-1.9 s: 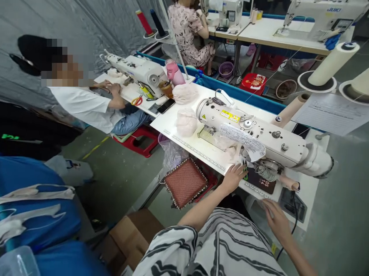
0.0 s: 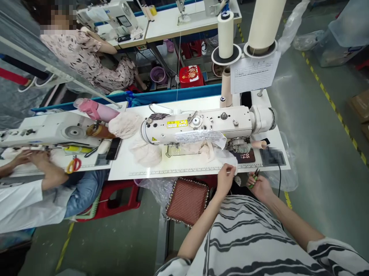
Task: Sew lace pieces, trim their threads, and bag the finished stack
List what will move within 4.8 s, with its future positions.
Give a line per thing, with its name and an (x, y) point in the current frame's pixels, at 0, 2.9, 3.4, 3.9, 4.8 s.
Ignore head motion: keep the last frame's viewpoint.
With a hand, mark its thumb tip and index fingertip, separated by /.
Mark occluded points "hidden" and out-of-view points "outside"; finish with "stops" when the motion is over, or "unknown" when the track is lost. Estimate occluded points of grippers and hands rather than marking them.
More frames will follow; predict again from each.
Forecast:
green thread snips: (254, 179) hidden hidden (158, 175) (173, 169)
white cloth strip: (226, 159) (238, 161) stops
stack of pale lace pieces: (148, 155) (148, 155) (148, 155) (148, 155) (138, 157)
left hand: (235, 167)/(235, 169) (162, 189)/(161, 196) unknown

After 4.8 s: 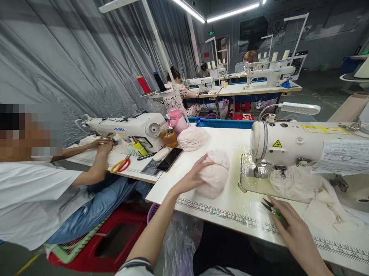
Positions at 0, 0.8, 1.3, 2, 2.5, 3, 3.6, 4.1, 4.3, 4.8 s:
green thread snips: (274, 212) (266, 210) (255, 196) (260, 205) (268, 208) (353, 236) (324, 226) (274, 222) (235, 193) (238, 191)
stack of pale lace pieces: (214, 173) (206, 166) (192, 164) (188, 151) (189, 154) (185, 156) stops
single lace cup piece: (291, 182) (291, 182) (291, 182) (291, 182) (291, 182) (291, 173) (242, 200) (222, 177) (221, 157) (235, 175)
pale pink bra: (323, 201) (323, 201) (323, 201) (323, 201) (323, 201) (323, 201) (323, 201) (323, 201) (323, 201) (306, 184)
left hand: (208, 180)/(213, 164) (207, 175)/(204, 151) (184, 165)/(188, 161) (192, 162)/(189, 142) (217, 166)/(210, 145) (302, 193)/(312, 192) (237, 183)/(239, 186) (218, 161)/(213, 171) (222, 148)/(220, 154) (233, 187)/(230, 173)
right hand: (272, 214)/(268, 197) (267, 211)/(262, 195) (269, 205)/(257, 191) (271, 213)/(261, 197) (288, 214)/(275, 205) (358, 232)/(346, 213) (325, 219)/(310, 203) (285, 223)/(268, 203) (251, 203)/(239, 190) (302, 192)/(292, 187)

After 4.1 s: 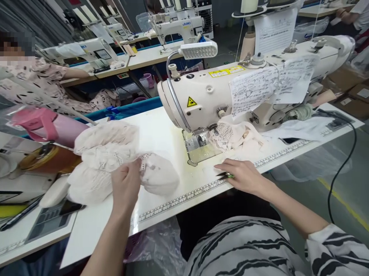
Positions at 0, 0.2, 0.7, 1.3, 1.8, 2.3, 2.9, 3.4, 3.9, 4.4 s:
green thread snips: (226, 176) (188, 176) (251, 148) stops
single lace cup piece: (158, 174) (142, 153) (174, 161) (152, 186) (152, 186) (152, 186) (193, 195) (191, 184) (167, 179) (150, 176)
pale pink bra: (236, 136) (236, 136) (237, 135) (238, 149) (193, 188) (151, 147) (127, 125) (137, 135) (144, 142) (144, 142)
left hand: (139, 160)/(137, 177) (130, 142)/(138, 150) (177, 175)/(171, 162) (215, 182)/(198, 145) (123, 173)/(157, 164) unknown
right hand: (230, 174)/(214, 167) (201, 177)/(186, 173) (234, 142)/(227, 142) (255, 125)/(246, 120) (208, 130)/(208, 130) unknown

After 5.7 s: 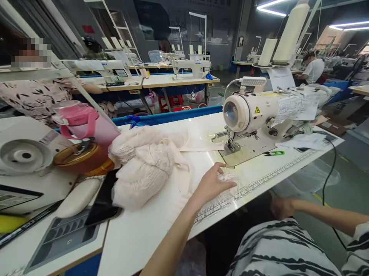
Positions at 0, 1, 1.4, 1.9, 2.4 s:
single lace cup piece: (228, 179) (243, 186) (236, 202) (233, 193) (237, 194)
left hand: (236, 182)/(227, 168) (246, 184)/(238, 182) (251, 155)/(245, 158) (235, 156)/(234, 151) (241, 169)/(241, 158)
right hand: (271, 223)/(276, 220) (264, 180)/(261, 177) (283, 180)/(283, 192) (235, 147)/(234, 148) (238, 144)/(237, 147)

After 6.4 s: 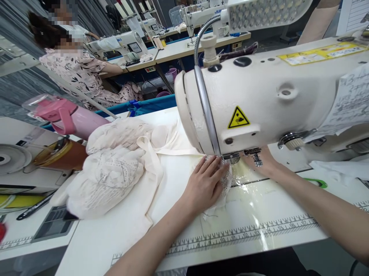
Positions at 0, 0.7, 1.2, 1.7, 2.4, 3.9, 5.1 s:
single lace cup piece: (220, 184) (214, 183) (207, 181) (217, 171) (221, 171) (218, 166) (220, 170)
left hand: (219, 180)/(228, 165) (221, 231)/(216, 198) (198, 201)/(204, 201) (206, 174)/(212, 181) (213, 181)/(225, 166) (217, 182)/(226, 167) (219, 183)/(220, 164)
right hand: (242, 150)/(241, 157) (278, 166)/(273, 168) (260, 170)/(246, 166) (233, 173)/(226, 172) (232, 174)/(224, 174) (236, 169)/(227, 167) (230, 171)/(224, 173)

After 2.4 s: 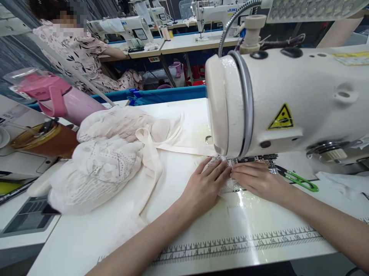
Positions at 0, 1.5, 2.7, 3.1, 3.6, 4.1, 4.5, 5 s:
single lace cup piece: (227, 173) (225, 168) (225, 172) (227, 173) (225, 170) (227, 170) (224, 170) (220, 167)
left hand: (217, 183)/(231, 168) (223, 185)/(233, 170) (224, 187)/(226, 166) (224, 185)/(227, 165) (225, 183)/(230, 165) (226, 180)/(229, 163) (223, 179)/(229, 175) (216, 182)/(223, 174)
right hand: (239, 177)/(229, 177) (243, 172)/(233, 170) (237, 175)/(230, 176) (239, 173)/(233, 173) (245, 168)/(235, 166) (244, 167)/(237, 161) (245, 169)/(234, 165) (234, 177)/(230, 179)

